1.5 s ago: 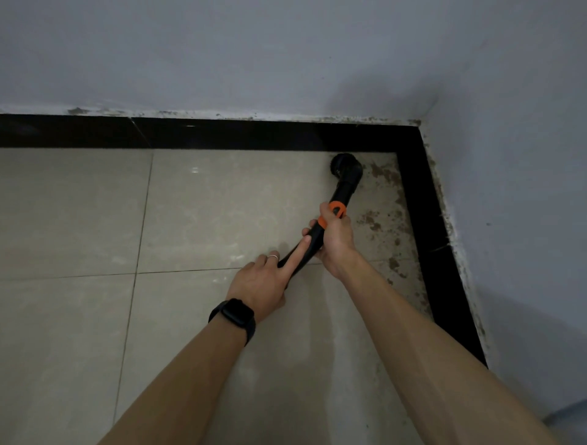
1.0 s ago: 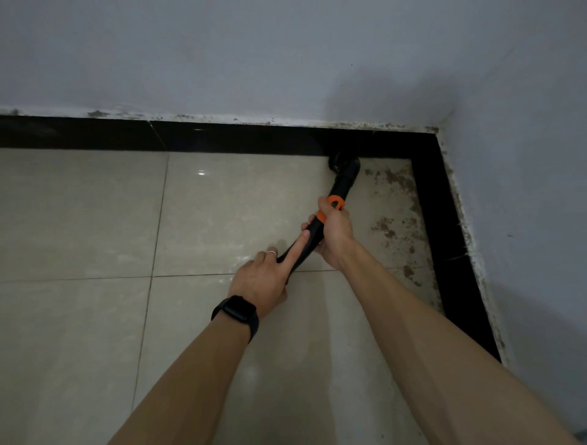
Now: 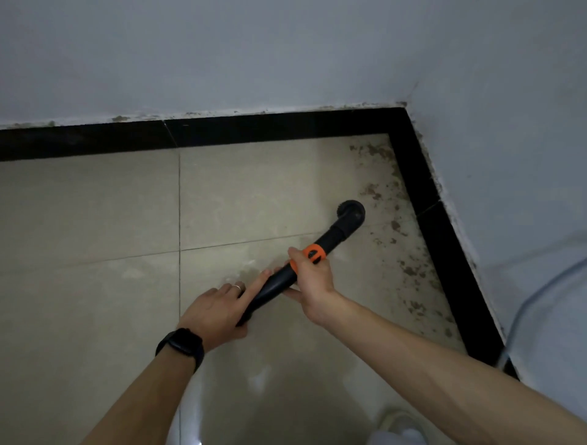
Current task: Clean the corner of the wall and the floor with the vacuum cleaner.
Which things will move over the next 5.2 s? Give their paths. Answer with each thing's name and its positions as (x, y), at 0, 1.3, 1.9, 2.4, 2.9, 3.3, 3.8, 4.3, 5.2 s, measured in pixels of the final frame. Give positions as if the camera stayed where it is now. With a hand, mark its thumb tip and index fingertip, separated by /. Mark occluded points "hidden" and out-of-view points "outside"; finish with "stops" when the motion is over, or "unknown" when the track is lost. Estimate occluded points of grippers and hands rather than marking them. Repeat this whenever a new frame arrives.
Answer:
black vacuum wand with orange collar, brush nozzle and hose: (305, 261) (334, 273) (348, 244) (350, 210) (343, 176) (347, 170) (360, 169) (371, 171) (354, 199)
left hand: (246, 327)/(264, 264) (278, 352)/(296, 286) (304, 316)/(316, 256) (317, 270)/(325, 221) (332, 241)/(321, 190) (352, 233)/(334, 186) (369, 230)/(346, 187) (369, 232)/(354, 184) (315, 261)/(306, 234)
right hand: (289, 253)/(296, 258) (321, 266)/(323, 270) (334, 237)/(337, 241) (336, 203)/(337, 208) (332, 172)/(340, 178) (339, 165)/(351, 168) (353, 166)/(369, 165) (361, 168)/(365, 171) (346, 187)/(347, 194)

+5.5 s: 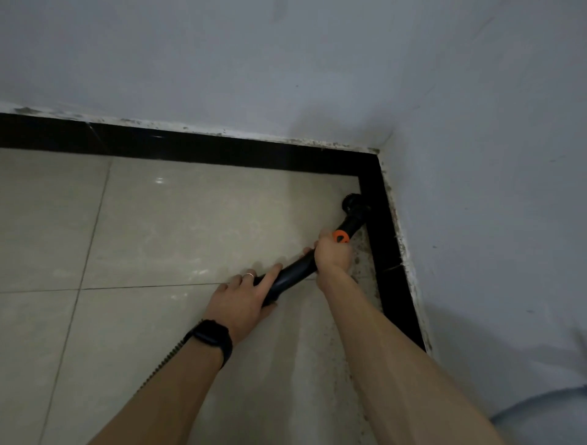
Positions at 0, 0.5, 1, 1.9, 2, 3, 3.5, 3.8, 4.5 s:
black vacuum wand with orange collar, brush nozzle and hose: (326, 250) (315, 225) (315, 212) (275, 282) (265, 289) (307, 285) (308, 267) (303, 256) (305, 210)
left hand: (277, 297)/(276, 258) (274, 271)/(264, 243) (276, 260)/(265, 238) (214, 337)/(213, 296) (201, 344)/(201, 302) (244, 316)/(247, 281) (245, 288)/(251, 256) (240, 264)/(247, 237) (249, 232)/(253, 207)
right hand: (323, 234)/(320, 240) (315, 208)/(321, 220) (318, 196)/(334, 208) (273, 266)/(288, 270) (263, 268)/(280, 279) (310, 266)/(312, 276) (310, 251)/(312, 260) (308, 244)/(309, 251) (307, 194)/(315, 213)

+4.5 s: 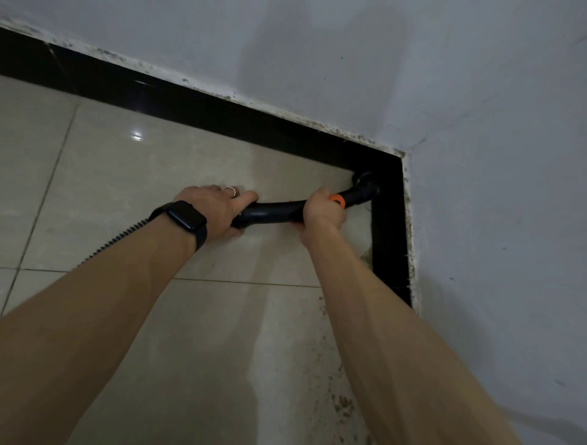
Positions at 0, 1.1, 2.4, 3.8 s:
black vacuum wand with orange collar, brush nozzle and hose: (314, 207) (303, 267) (329, 233) (259, 409)
left hand: (246, 224)/(255, 194) (223, 267)/(225, 229) (269, 286)/(261, 254) outside
right hand: (318, 189)/(321, 210) (314, 252)/(316, 273) (334, 210)/(345, 224) (248, 377)/(248, 384)

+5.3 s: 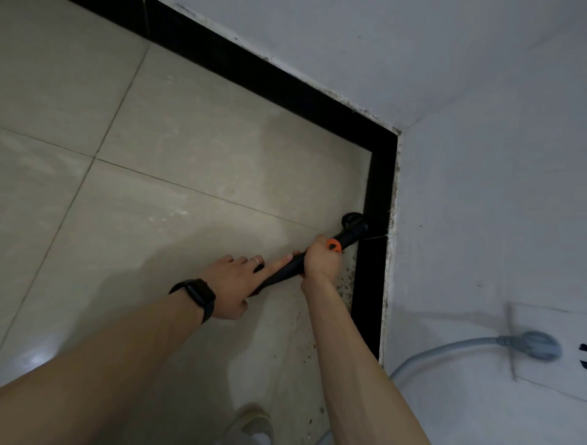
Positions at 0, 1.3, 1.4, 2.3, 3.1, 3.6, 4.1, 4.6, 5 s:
black vacuum wand with orange collar, brush nozzle and hose: (316, 254) (288, 250) (280, 251) (238, 258) (284, 283) (304, 279) (307, 258) (309, 233) (253, 243)
left hand: (250, 292)/(289, 248) (209, 295)/(232, 254) (198, 298)/(222, 255) (131, 308)/(182, 244) (176, 321)/(235, 274) (206, 299)/(261, 271) (214, 299)/(266, 248) (244, 276)/(272, 225) (172, 287)/(206, 235)
right hand: (321, 236)/(312, 250) (281, 234)/(284, 238) (272, 235)/(276, 241) (231, 239)/(235, 255) (281, 271)/(280, 272) (299, 267)/(297, 269) (304, 247)/(303, 253) (311, 222)/(317, 238) (259, 227)/(265, 242)

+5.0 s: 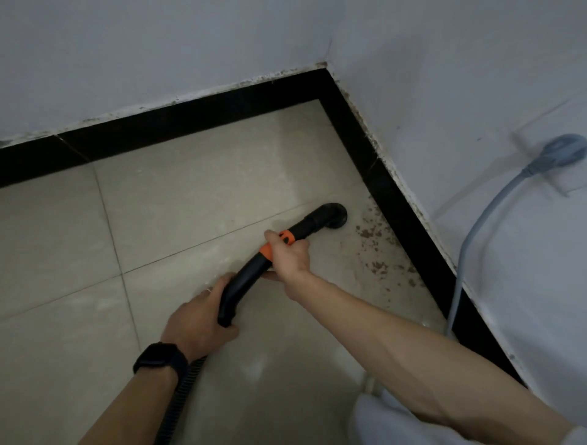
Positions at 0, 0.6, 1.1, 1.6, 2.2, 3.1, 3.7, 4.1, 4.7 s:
black vacuum wand with orange collar, brush nozzle and hose: (273, 247) (258, 308) (297, 283) (321, 263) (329, 246) (316, 236) (264, 246) (154, 216) hidden
left hand: (239, 323)/(235, 268) (187, 390)/(199, 324) (240, 362)/(244, 303) (274, 348)/(272, 292) (299, 320)/(291, 269) (304, 318)/(290, 267) (230, 337)/(224, 294) outside unknown
right hand: (267, 232)/(283, 240) (251, 296)/(259, 302) (292, 269)/(298, 275) (313, 252)/(317, 253) (322, 237)/(326, 238) (308, 224)/(329, 228) (252, 236)/(260, 231) (78, 263)/(119, 270) unknown

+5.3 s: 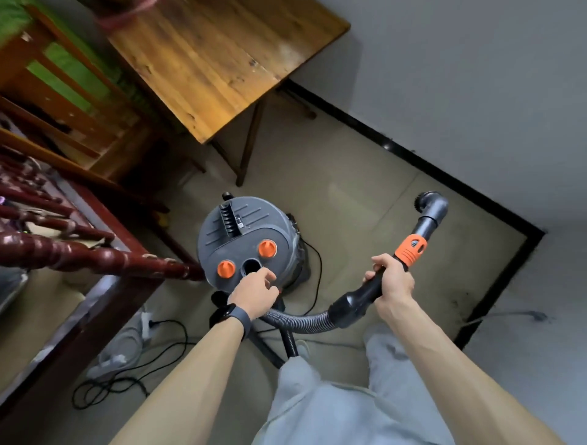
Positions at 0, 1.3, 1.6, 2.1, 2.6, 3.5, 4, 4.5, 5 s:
black vacuum wand with orange collar, brush nozzle and hose: (400, 260) outside (418, 403) (409, 368) (409, 342) (415, 326) (432, 317) (447, 319) (436, 321)
grey power cord: (472, 321) (472, 321) (472, 321) (472, 321) (426, 286) (426, 273) (428, 273) (431, 273) (430, 279)
left hand: (273, 286)/(275, 278) (362, 436)/(370, 419) (352, 398)/(358, 383) (395, 331)/(407, 328) (401, 286)/(411, 285) (403, 273)/(412, 272) (401, 278)/(410, 271) (401, 278)/(411, 271) (395, 274)/(412, 277)
right hand: (371, 260)/(382, 264) (448, 434)/(446, 436) (423, 390)/(419, 393) (406, 360)/(408, 363) (403, 338)/(405, 339) (414, 319)/(415, 323) (430, 311)/(433, 316) (447, 312)/(453, 320) (434, 314)/(437, 320)

